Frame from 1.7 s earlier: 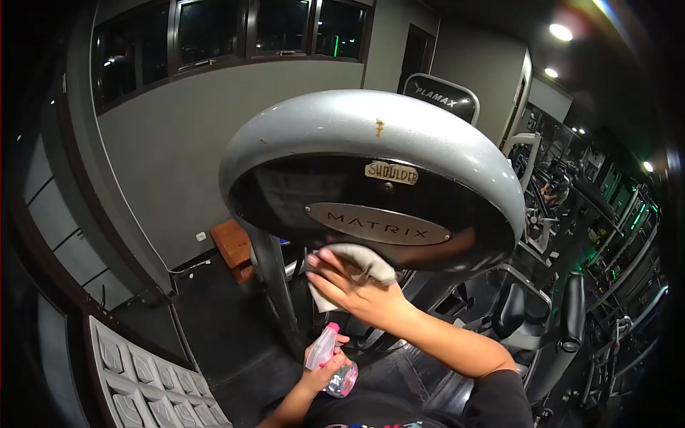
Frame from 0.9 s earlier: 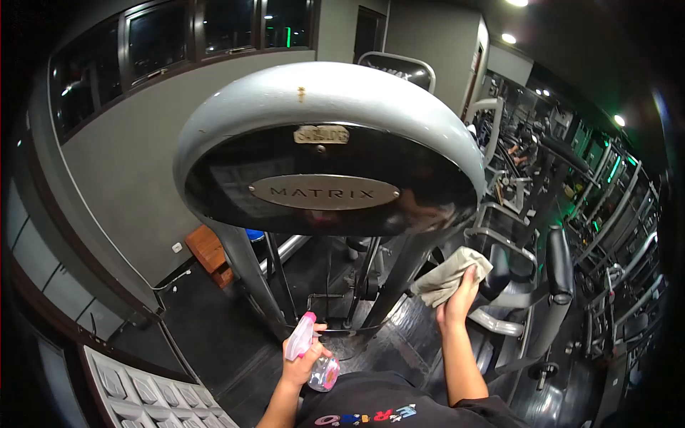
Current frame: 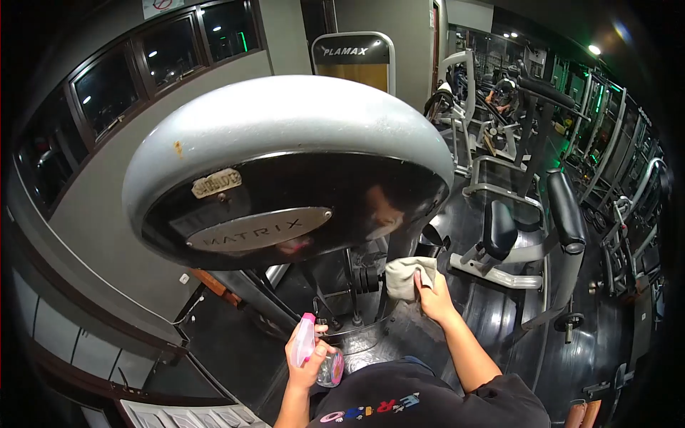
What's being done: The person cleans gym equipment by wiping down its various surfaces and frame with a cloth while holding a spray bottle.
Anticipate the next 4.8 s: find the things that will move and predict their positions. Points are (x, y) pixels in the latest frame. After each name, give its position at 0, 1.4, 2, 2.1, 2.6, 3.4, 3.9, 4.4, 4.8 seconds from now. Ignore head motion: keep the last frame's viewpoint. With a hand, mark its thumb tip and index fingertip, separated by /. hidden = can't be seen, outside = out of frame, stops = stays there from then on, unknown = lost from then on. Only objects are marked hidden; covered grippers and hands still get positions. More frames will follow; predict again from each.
clear spray bottle with pink nozzle: (318, 352) (214, 334) (201, 312) (198, 309) (204, 311) (208, 346) (170, 322) (167, 321) (166, 330)
grey-beige cleaning cloth: (409, 277) (379, 267) (475, 246) (442, 235) (343, 252) (341, 253) (312, 260) (273, 250) (241, 319)
left hand: (320, 343)/(316, 324) (206, 340)/(212, 322) (191, 310)/(200, 298) (190, 307)/(199, 292) (205, 308)/(209, 297) (214, 342)/(211, 328) (169, 324)/(177, 307) (163, 320)/(175, 307) (163, 329)/(175, 318)
right hand: (414, 273)/(406, 269) (385, 263)/(379, 250) (467, 285)/(507, 242) (464, 253)/(482, 210) (338, 253)/(336, 246) (328, 252)/(328, 247) (294, 293)/(353, 248) (256, 252)/(294, 233) (240, 304)/(246, 294)

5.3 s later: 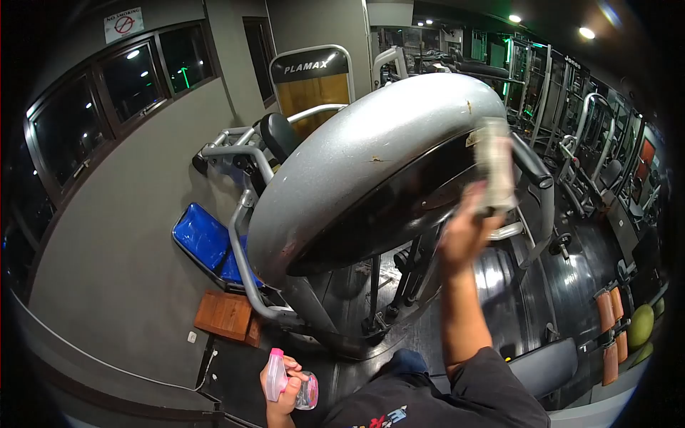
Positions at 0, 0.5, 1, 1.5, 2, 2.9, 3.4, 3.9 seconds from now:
clear spray bottle with pink nozzle: (292, 384) (288, 393) (295, 388) (290, 400) (292, 377) (237, 221) (229, 285) (244, 297)
grey-beige cleaning cloth: (495, 168) (376, 304) (389, 244) (380, 306) (408, 204) (463, 277) (544, 201) (305, 148)
left hand: (296, 380)/(291, 364) (290, 389)/(285, 372) (303, 387)/(295, 370) (295, 396)/(288, 379) (303, 376)/(299, 356) (266, 193)/(287, 163) (238, 258)/(252, 247) (248, 284)/(260, 243)
right hand: (470, 189)/(494, 162) (378, 286)/(375, 279) (375, 262)/(395, 239) (381, 308)/(375, 286) (409, 236)/(403, 205) (468, 267)/(460, 259) (557, 211)/(560, 199) (316, 185)/(286, 158)

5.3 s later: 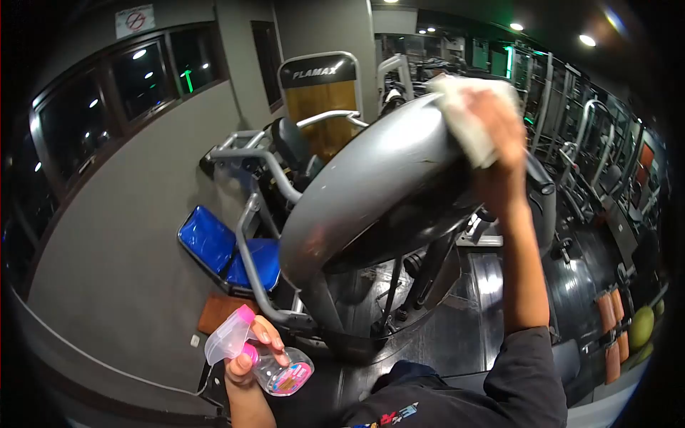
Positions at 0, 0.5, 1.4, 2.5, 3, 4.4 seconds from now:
clear spray bottle with pink nozzle: (262, 357) (264, 361) (246, 331) (224, 266) (231, 256) (265, 323)
grey-beige cleaning cloth: (471, 114) (341, 206) (410, 169) (475, 244) (471, 366) (550, 211)
left hand: (242, 359)/(263, 338) (251, 365)/(267, 345) (241, 333)/(255, 315) (213, 278)/(248, 273) (226, 255)/(266, 248) (273, 327)/(287, 315)
right hand: (466, 134)/(456, 109) (353, 235)/(331, 224) (403, 179)/(412, 152) (480, 274)/(512, 235) (477, 379)/(482, 358) (522, 246)/(525, 217)

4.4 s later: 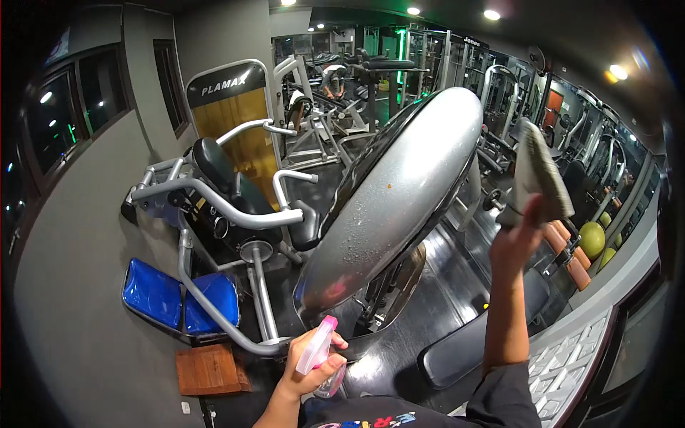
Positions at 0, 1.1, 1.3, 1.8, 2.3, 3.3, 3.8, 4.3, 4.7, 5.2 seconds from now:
clear spray bottle with pink nozzle: (323, 360) (273, 358) (273, 361) (295, 369) (316, 369) (306, 357) (258, 351) (256, 342) (268, 353) (281, 378)
grey-beige cleaning cloth: (537, 177) (397, 144) (394, 139) (414, 143) (437, 98) (366, 261) (416, 305) (426, 332) (434, 335) (400, 339)
left hand: (339, 359)/(338, 341) (287, 369)/(294, 355) (287, 371)/(295, 356) (310, 376)/(314, 359) (332, 374)/(331, 357) (317, 364)/(319, 344) (267, 357)/(276, 341) (270, 354)/(275, 342) (283, 362)/(286, 351) (297, 382)/(295, 372)
right hand: (525, 204)/(519, 184) (411, 165)/(397, 149) (391, 179)/(382, 159) (402, 185)/(387, 156) (448, 113)/(442, 101) (360, 258)/(360, 249) (431, 314)/(408, 303) (426, 342)/(437, 331) (437, 339)/(439, 330) (416, 339)/(411, 331)

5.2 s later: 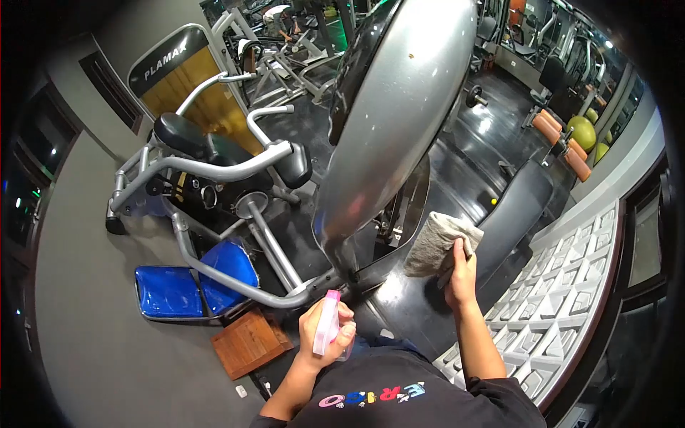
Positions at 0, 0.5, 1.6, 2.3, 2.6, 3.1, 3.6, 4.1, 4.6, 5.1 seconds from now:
clear spray bottle with pink nozzle: (332, 327) (309, 336) (236, 299) (236, 304) (244, 303) (277, 303) (288, 305) (297, 310) (324, 313) (325, 321)
grey-beige cleaning cloth: (440, 244) (488, 178) (338, 131) (297, 157) (516, 173) (474, 173) (348, 234) (366, 273) (363, 246) (365, 245)
left hand: (352, 326)/(345, 314) (322, 337)/(320, 318) (245, 303)/(252, 290) (244, 309)/(251, 299) (253, 305)/(258, 294) (292, 310)/(296, 293) (300, 309)/(303, 291) (309, 313)/(310, 293) (335, 315)/(332, 295) (338, 320)/(331, 303)
right hand: (457, 240)/(448, 233) (470, 197)/(469, 161) (322, 156)/(318, 139) (319, 165)/(307, 147) (546, 170)/(551, 152) (492, 160)/(486, 142) (332, 243)/(331, 220) (375, 262)/(370, 257) (347, 246)/(360, 223) (358, 253)/(360, 227)

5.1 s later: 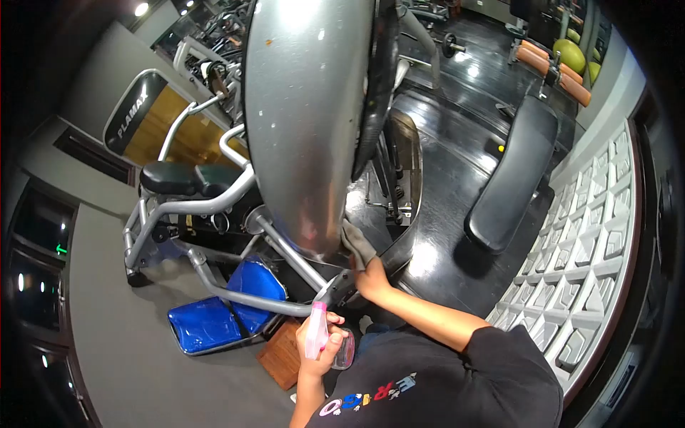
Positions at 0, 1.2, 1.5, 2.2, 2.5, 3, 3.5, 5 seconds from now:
clear spray bottle with pink nozzle: (327, 338) (279, 342) (267, 342) (246, 343) (241, 347) (259, 336) (281, 326) (260, 331)
grey-beige cleaning cloth: (358, 246) (319, 248) (323, 265) (258, 212) (293, 220) (334, 326) (376, 320) (320, 245)
left hand: (339, 337)/(332, 318) (289, 340)/(291, 328) (274, 344)/(279, 333) (253, 351)/(258, 338) (247, 353)/(254, 341) (267, 338)/(271, 327) (290, 326)/(293, 322) (266, 333)/(270, 324)
right hand: (353, 256)/(347, 229) (317, 261)/(303, 248) (331, 270)/(313, 260) (270, 227)/(265, 210) (294, 236)/(298, 227) (334, 330)/(337, 327) (382, 318)/(387, 311) (327, 273)/(330, 270)

